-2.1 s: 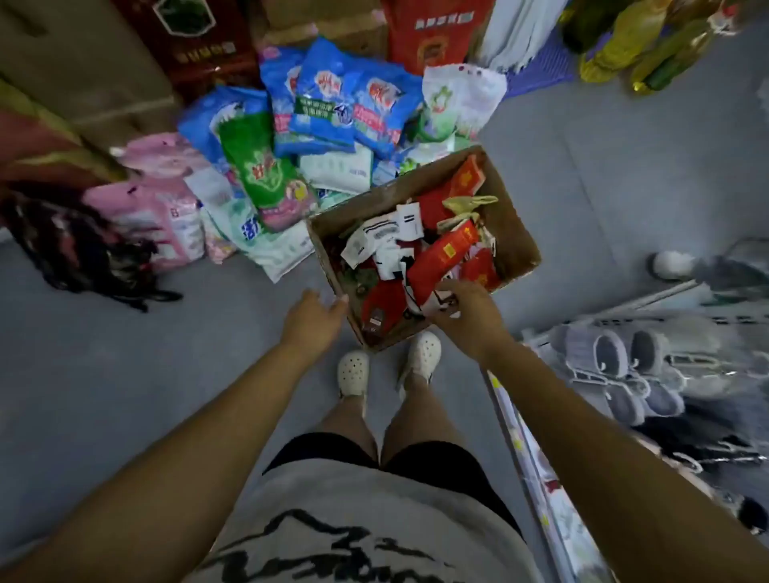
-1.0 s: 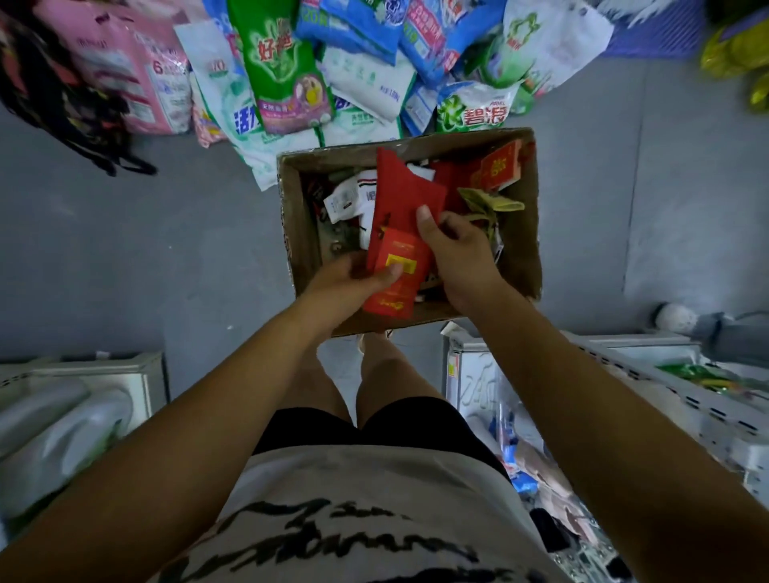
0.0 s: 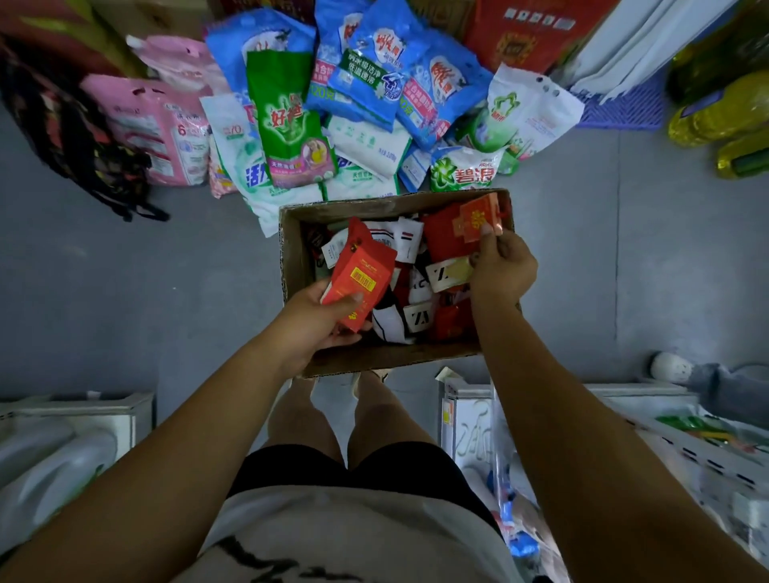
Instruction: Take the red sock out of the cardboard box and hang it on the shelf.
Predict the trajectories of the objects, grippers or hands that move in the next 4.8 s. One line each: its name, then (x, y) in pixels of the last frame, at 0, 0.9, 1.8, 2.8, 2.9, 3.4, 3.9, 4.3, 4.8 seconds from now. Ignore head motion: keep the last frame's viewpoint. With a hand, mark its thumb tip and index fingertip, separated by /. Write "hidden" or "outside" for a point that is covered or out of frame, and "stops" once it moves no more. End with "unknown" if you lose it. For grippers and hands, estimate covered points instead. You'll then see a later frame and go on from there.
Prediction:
red sock with red tag and gold emblem: (361, 274) (404, 474) outside outside outside hidden hidden hidden hidden
plain red sock with red tag: (459, 228) (469, 559) outside outside outside hidden hidden hidden hidden
left hand: (362, 293)/(358, 282) (422, 423)/(419, 424) outside outside outside unknown
right hand: (490, 228)/(481, 232) (564, 566)/(523, 582) outside outside outside unknown

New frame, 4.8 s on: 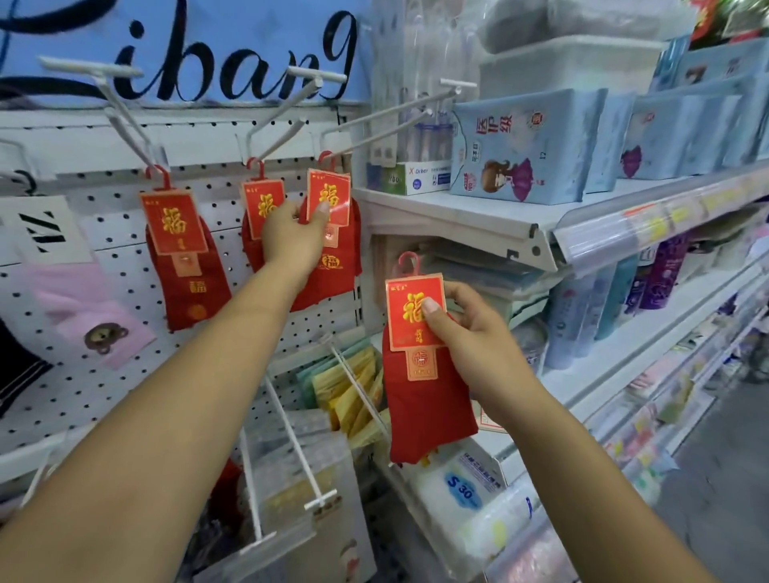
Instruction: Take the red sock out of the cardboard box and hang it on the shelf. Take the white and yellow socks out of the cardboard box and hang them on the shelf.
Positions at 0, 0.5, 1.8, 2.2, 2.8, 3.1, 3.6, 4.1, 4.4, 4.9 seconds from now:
red sock with red tag and gold emblem: (329, 240) (342, 219) (342, 219) (342, 219) (342, 219) hidden hidden hidden hidden hidden
plain red sock with red tag: (424, 370) (384, 352) (280, 254) (277, 253) (277, 253) hidden hidden hidden hidden hidden
left hand: (323, 201)/(321, 210) (241, 247)/(239, 256) (190, 190)/(163, 153) (199, 216)/(150, 167) outside/(127, 536) outside unknown
right hand: (426, 298)/(418, 291) (382, 285)/(375, 277) (276, 201)/(287, 187) (292, 223)/(310, 207) (262, 515)/(248, 435) outside unknown

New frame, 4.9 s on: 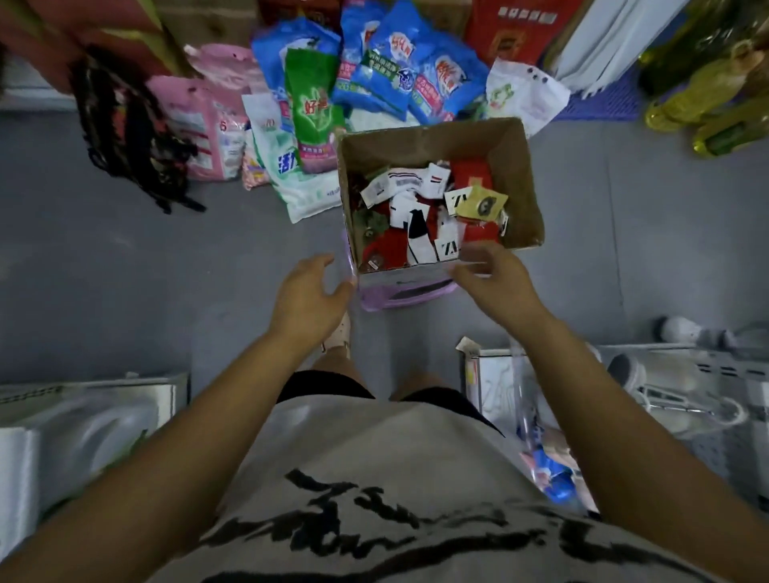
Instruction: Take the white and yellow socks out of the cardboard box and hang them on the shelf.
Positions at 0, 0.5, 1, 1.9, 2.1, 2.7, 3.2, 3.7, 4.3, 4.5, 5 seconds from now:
white sock with red and black stripes: (406, 183) (406, 183) (405, 182) (411, 207) (390, 196) (410, 219) (432, 205) (440, 220) (538, 456) outside outside
yellow sock with bear print: (481, 203) (481, 203) (481, 203) (481, 203) (481, 203) (468, 207) (489, 160) (461, 267) (528, 515) outside outside
left hand: (350, 280)/(329, 257) (347, 206)/(345, 224) (350, 209)/(353, 221) (402, 194)/(400, 193) (385, 189)/(385, 189) (396, 207)/(397, 210) (414, 180)/(429, 191) (461, 250)/(463, 234) (540, 487)/(555, 475) outside outside
right hand: (446, 265)/(457, 250) (424, 184)/(421, 201) (433, 183)/(422, 194) (462, 249)/(455, 259) (475, 220)/(484, 229) (473, 208)/(478, 206) (502, 172)/(500, 181) (462, 293)/(477, 287) (568, 532)/(561, 508) outside outside

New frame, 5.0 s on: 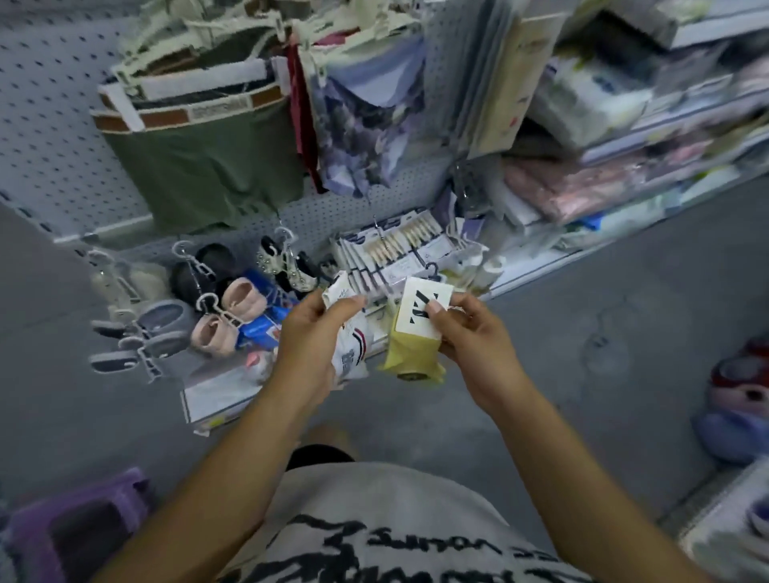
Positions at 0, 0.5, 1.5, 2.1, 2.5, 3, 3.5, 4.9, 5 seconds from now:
white sock with red and black stripes: (350, 337) (419, 176) (522, 30) outside outside outside outside outside outside
yellow sock with bear print: (416, 339) (470, 196) outside outside outside outside outside stops
left hand: (362, 300)/(361, 294) (427, 148)/(432, 156) outside outside outside outside outside outside outside
right hand: (429, 304)/(430, 304) (489, 157)/(485, 156) outside outside outside outside outside outside outside

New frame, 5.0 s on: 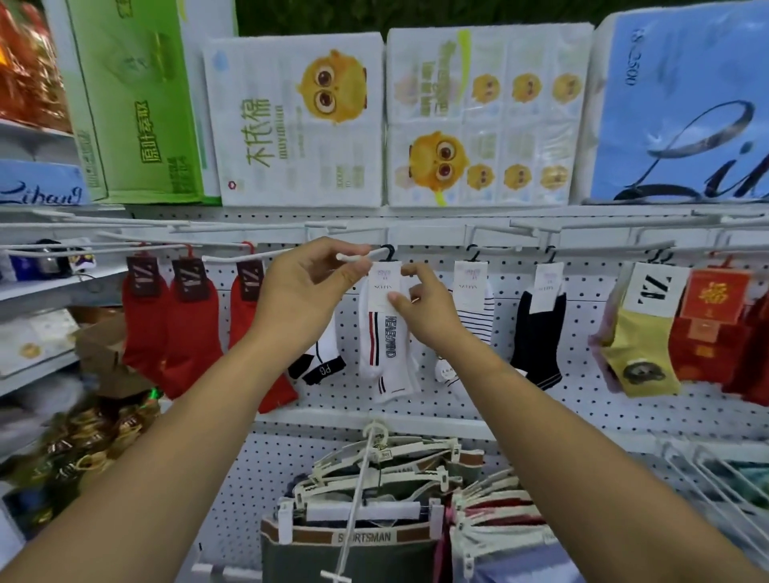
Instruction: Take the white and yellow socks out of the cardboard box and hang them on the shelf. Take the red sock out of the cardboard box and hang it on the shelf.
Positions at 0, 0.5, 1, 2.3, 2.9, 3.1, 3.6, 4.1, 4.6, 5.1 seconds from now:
left hand: (366, 260)/(367, 254) (305, 394)/(292, 359) outside unknown
right hand: (392, 291)/(400, 273) (346, 373)/(361, 352) outside outside outside outside outside outside outside outside

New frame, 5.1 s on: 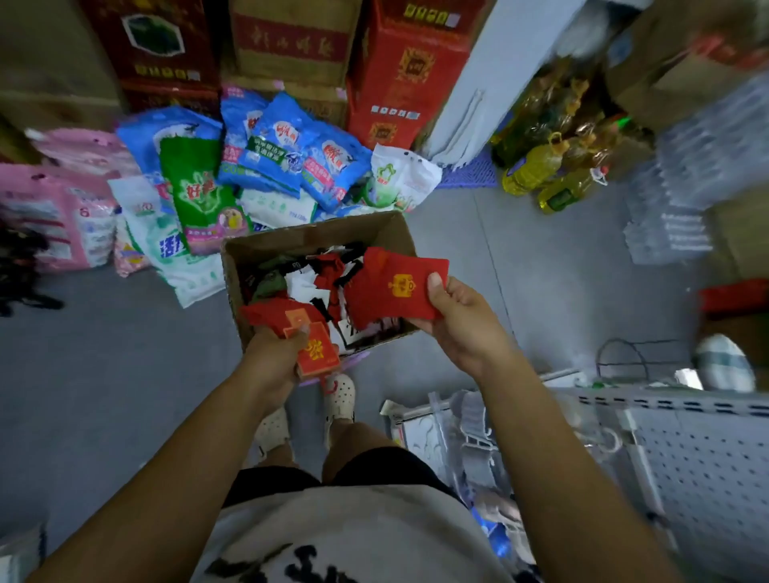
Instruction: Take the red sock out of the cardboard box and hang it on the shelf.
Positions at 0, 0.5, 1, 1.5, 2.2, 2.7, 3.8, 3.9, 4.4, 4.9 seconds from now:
plain red sock with red tag: (297, 331) (426, 353) outside outside outside outside outside outside outside outside
red sock with dark tag and gold emblem: (394, 286) (480, 380) outside outside outside outside outside outside outside outside
left hand: (308, 327)/(302, 322) (446, 361)/(446, 358) outside outside outside outside outside outside outside outside
right hand: (430, 277)/(410, 281) (513, 424)/(497, 399) outside outside outside outside outside outside outside unknown

